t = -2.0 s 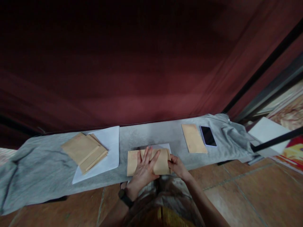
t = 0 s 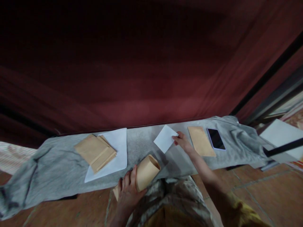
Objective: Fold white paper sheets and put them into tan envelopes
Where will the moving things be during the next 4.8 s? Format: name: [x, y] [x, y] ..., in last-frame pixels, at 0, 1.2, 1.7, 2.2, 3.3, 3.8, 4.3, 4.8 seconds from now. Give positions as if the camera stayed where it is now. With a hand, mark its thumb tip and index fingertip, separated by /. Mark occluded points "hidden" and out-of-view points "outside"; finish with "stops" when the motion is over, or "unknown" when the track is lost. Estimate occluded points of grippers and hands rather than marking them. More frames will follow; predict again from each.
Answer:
tan envelope: [138, 178] [142, 173] [148, 167] [151, 167] [160, 152] [159, 149] [165, 146] [164, 148]
folded white paper: [166, 139] [169, 153] [168, 154] hidden hidden hidden hidden hidden
left hand: [141, 187]/[135, 167] [144, 182]/[138, 162] [151, 177]/[146, 157] [153, 178]/[152, 158] [153, 167]/[145, 154] [166, 160]/[165, 158] [161, 154]/[161, 149] [168, 143]/[167, 135]
right hand: [171, 138]/[171, 139] [176, 155]/[175, 155] [168, 159]/[168, 162] unknown

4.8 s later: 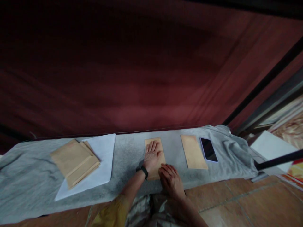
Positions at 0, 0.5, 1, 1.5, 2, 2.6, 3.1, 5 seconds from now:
tan envelope: [155, 158] [155, 157] [155, 156] [155, 155] [157, 154] [160, 153] hidden [161, 158]
left hand: [160, 153]/[159, 144] [160, 162]/[162, 152] [151, 176]/[158, 168] [161, 159]/[161, 150] [155, 155]/[152, 148] [158, 167]/[154, 159] unknown
right hand: [163, 176]/[158, 169] [163, 178]/[159, 170] [163, 174]/[159, 169] [159, 185]/[155, 173] [154, 186]/[154, 172] [159, 174]/[159, 162] unknown

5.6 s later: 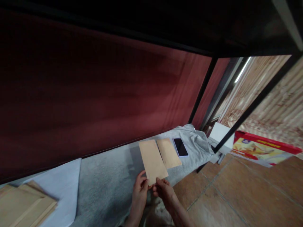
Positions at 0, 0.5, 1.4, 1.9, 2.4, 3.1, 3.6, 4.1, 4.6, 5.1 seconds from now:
tan envelope: [153, 162] [168, 152] [170, 152] stops
tan envelope: [17, 205] [17, 205] [17, 205] outside outside [112, 193] [125, 187] [127, 185] stops
left hand: [149, 178]/[147, 172] [137, 187]/[136, 185] [102, 204]/[105, 199] [43, 222]/[23, 222] outside [142, 194]/[144, 185] [130, 207]/[128, 174] [132, 204]/[128, 173] [133, 203]/[131, 173] [128, 207]/[127, 176]
right hand: [157, 177]/[154, 183] [170, 162]/[173, 165] [172, 164]/[172, 167] unknown

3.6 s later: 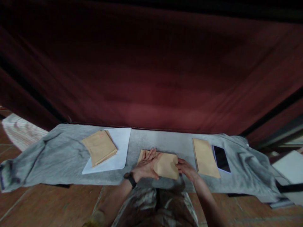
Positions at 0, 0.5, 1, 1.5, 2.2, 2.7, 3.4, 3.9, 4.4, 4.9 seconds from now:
tan envelope: [159, 164] [159, 164] [160, 163] [160, 164] [150, 156] [152, 148] [103, 141] [97, 150] stops
white paper sheet: [113, 150] [113, 150] [113, 150] [113, 150] [113, 150] [114, 151] [111, 155] [124, 157] [160, 156] [162, 157]
left hand: [158, 181]/[161, 155] [160, 180]/[161, 155] [161, 180]/[164, 156] [157, 180]/[160, 156] [144, 169]/[149, 148] [125, 168]/[125, 161] [121, 169]/[125, 171] [139, 173]/[143, 172] [164, 179]/[163, 168] [161, 172]/[164, 161]
right hand: [174, 167]/[171, 163] [177, 162]/[177, 156] [175, 159]/[173, 160] [175, 161]/[173, 162] [167, 159]/[167, 157] [165, 156]/[167, 156] [114, 145]/[120, 145] [139, 150]/[141, 146] [174, 158]/[173, 161] [161, 163]/[160, 155]

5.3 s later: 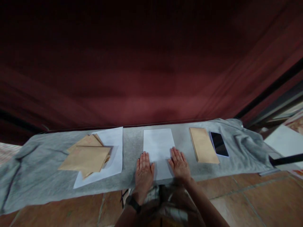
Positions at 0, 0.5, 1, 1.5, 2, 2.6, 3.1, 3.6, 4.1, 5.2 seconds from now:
left hand: [151, 165]/[147, 154] [162, 147]/[162, 138] [150, 139]/[148, 132] [148, 141]/[144, 134] [154, 170]/[152, 158] [147, 181]/[152, 172] [147, 178]/[152, 176] [140, 159]/[138, 152] [142, 163]/[136, 151] [151, 161]/[147, 151]
right hand: [169, 161]/[171, 150] [167, 149]/[167, 142] [160, 137]/[161, 131] [172, 143]/[174, 135] [169, 167]/[169, 155] [177, 168]/[175, 158] [186, 171]/[176, 161] [176, 159]/[174, 159] [175, 153]/[174, 152] [164, 158]/[165, 148]

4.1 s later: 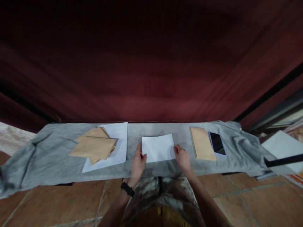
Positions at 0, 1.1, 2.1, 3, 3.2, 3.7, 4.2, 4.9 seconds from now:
white paper sheet: [158, 148] [159, 150] [159, 150] [159, 151] [158, 150] [158, 151] [159, 150] [167, 149]
left hand: [145, 155]/[140, 145] [152, 154]/[149, 145] [155, 151]/[155, 142] [146, 150]/[142, 142] [157, 158]/[157, 147] [146, 160]/[144, 152] [151, 155]/[148, 150] [155, 154]/[151, 143]
right hand: [175, 149]/[175, 148] [165, 153]/[166, 144] [158, 149]/[157, 142] [172, 149]/[174, 142] [164, 155]/[164, 147] [170, 162]/[172, 151] [165, 163]/[168, 151] [181, 153]/[181, 148]

